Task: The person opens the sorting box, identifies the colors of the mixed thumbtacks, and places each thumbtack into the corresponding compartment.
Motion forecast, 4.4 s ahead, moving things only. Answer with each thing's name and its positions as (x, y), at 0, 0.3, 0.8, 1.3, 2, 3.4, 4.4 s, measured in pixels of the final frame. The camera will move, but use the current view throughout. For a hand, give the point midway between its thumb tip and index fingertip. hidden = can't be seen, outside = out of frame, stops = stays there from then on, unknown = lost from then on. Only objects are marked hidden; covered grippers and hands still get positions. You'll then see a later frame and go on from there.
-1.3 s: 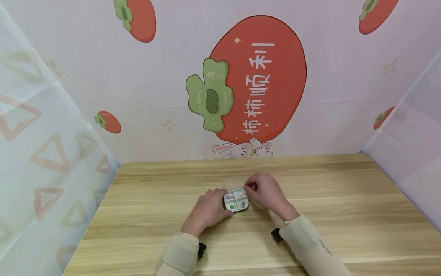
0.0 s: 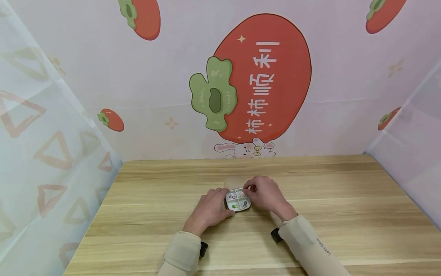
right hand: (241, 192) (251, 186) (264, 182) (262, 182) (243, 180) (237, 201) unknown

